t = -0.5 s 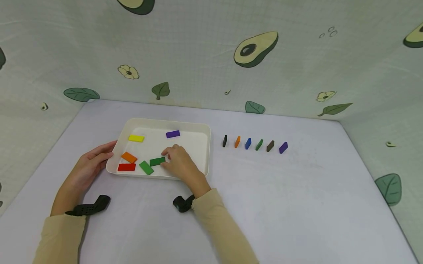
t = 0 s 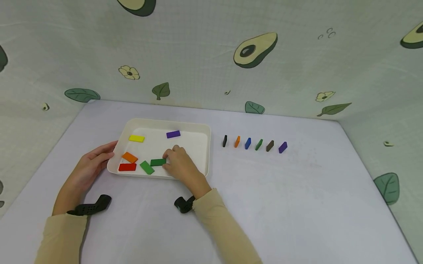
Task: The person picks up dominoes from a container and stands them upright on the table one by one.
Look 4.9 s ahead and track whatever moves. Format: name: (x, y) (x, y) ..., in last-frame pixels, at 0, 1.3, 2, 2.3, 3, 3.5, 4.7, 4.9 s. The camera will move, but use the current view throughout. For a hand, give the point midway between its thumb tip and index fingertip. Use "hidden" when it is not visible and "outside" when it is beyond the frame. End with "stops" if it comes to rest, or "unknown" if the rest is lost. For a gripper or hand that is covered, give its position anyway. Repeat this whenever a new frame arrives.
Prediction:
dark green domino: (158, 162) (174, 154) (196, 145) (210, 144) (222, 146) (224, 150) (223, 150) (220, 152)
right hand: (162, 164) (175, 154) (198, 143) (212, 142) (225, 144) (227, 148) (226, 155) (225, 157)

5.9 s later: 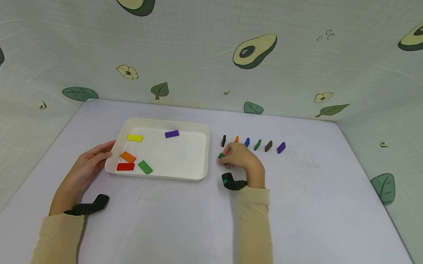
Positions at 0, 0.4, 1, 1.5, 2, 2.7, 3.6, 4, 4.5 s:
right hand: (223, 161) (226, 155) (226, 156) (227, 156) (226, 156) (226, 156) (225, 153) (214, 147) (191, 147)

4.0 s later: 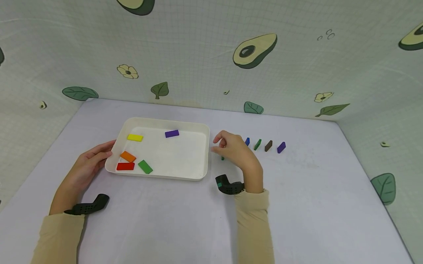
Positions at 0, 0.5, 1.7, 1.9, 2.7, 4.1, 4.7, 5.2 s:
right hand: (214, 147) (191, 147) (140, 162) (133, 164) (128, 169) stops

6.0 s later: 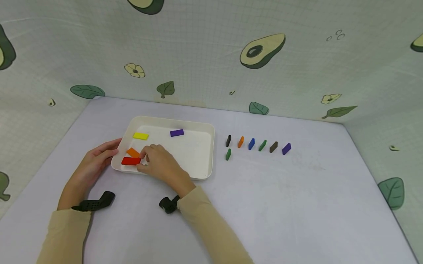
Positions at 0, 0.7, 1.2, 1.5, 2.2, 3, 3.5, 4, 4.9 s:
red domino: (131, 161) (142, 160) (156, 156) (165, 155) (198, 154) (236, 142) (244, 146) (245, 150) (242, 156)
right hand: (138, 165) (147, 162) (162, 159) (172, 157) (205, 157) (247, 144) (252, 147) (254, 151) (250, 156)

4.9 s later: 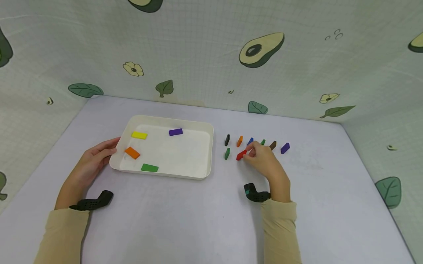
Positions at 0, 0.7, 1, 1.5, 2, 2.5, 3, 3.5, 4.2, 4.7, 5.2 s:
right hand: (249, 155) (247, 155) (247, 156) (245, 155) (244, 155) (244, 153) (227, 153) (207, 155) (187, 156) (181, 141) (179, 133)

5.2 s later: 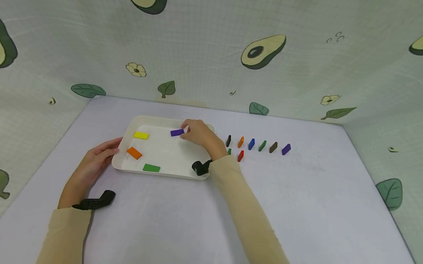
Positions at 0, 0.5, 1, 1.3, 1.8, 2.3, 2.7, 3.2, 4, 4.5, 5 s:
purple domino: (177, 133) (177, 132) (176, 134) (175, 134) (175, 133) (174, 135) (175, 138) (177, 136) (194, 143) (221, 143) (246, 147)
right hand: (181, 133) (182, 133) (181, 135) (179, 137) (178, 138) (179, 138) (180, 139) (179, 135) (198, 142) (227, 143) (253, 146)

